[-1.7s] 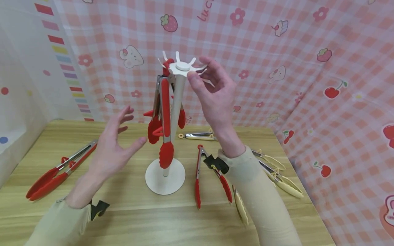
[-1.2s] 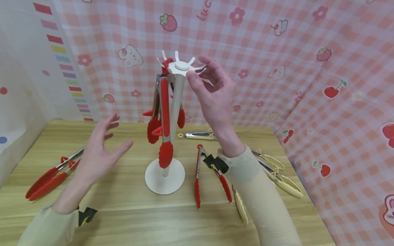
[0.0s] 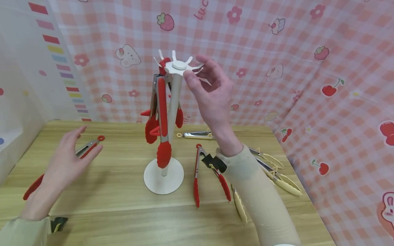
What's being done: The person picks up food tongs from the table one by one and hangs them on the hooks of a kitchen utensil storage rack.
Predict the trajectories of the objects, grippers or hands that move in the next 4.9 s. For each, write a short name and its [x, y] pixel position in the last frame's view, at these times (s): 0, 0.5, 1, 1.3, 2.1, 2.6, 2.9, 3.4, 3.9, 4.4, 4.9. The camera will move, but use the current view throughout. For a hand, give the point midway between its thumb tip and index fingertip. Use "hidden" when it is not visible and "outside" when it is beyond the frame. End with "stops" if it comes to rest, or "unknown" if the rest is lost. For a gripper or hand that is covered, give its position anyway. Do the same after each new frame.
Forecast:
large red silicone-tipped tongs: [81, 151] [81, 151] [81, 151] [69, 161] [69, 163] [69, 163] [69, 163] [69, 162] [68, 163] [71, 157] [76, 146]
left hand: [97, 135] [87, 141] [79, 146] [76, 148] [76, 156] [77, 158] [78, 160] [78, 161] [77, 161] [82, 155] [87, 146]

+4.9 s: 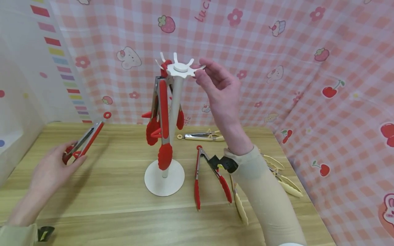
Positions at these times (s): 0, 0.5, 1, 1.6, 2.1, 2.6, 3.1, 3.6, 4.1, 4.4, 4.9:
large red silicone-tipped tongs: [78, 148] [85, 137] [91, 132] [100, 128] [108, 125] [118, 127] [129, 127] [134, 128] [137, 126] [141, 127] [148, 129]
left hand: [87, 148] [91, 140] [95, 135] [103, 132] [111, 132] [120, 133] [130, 133] [136, 134] [139, 132] [142, 132] [148, 137]

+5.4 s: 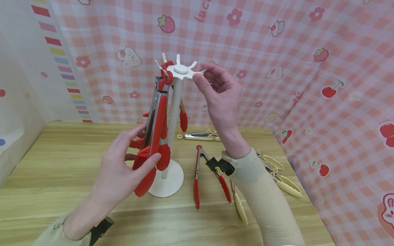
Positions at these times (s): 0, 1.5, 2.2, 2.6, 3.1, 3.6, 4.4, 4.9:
large red silicone-tipped tongs: [155, 132] [164, 128] [167, 126] stops
left hand: [155, 139] [165, 137] [167, 136] [169, 136] [169, 137] [170, 137] [169, 137] [166, 136]

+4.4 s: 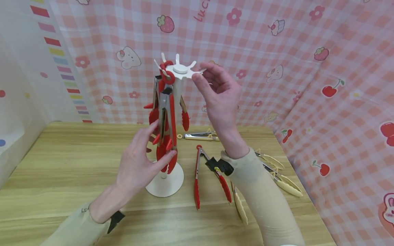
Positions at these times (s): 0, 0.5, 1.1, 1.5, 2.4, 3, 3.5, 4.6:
left hand: [169, 137] [166, 136] [156, 135] [141, 122] [142, 90] [164, 70] [173, 74] [173, 77]
right hand: [197, 73] [196, 73] [200, 73] [211, 81] [211, 116] [205, 141] [205, 153] [199, 167]

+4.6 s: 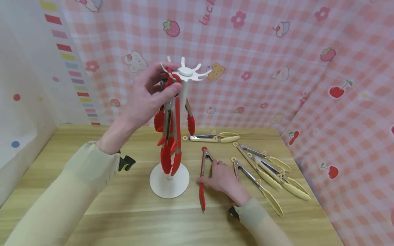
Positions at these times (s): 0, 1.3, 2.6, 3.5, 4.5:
red silicone-tipped steel tongs: [205, 176] [205, 178] [213, 156] [218, 149] [210, 140]
right hand: [204, 169] [204, 178] [210, 154] [216, 151] [210, 143]

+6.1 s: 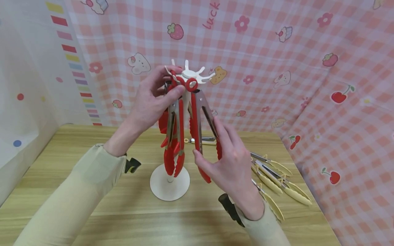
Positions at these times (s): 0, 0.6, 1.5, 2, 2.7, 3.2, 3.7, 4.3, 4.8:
red silicone-tipped steel tongs: [204, 132] [199, 127] [194, 127] [191, 125] stops
right hand: [203, 133] [197, 131] [194, 131] [189, 131] [188, 133] [189, 134] [192, 136] [193, 138] [206, 142]

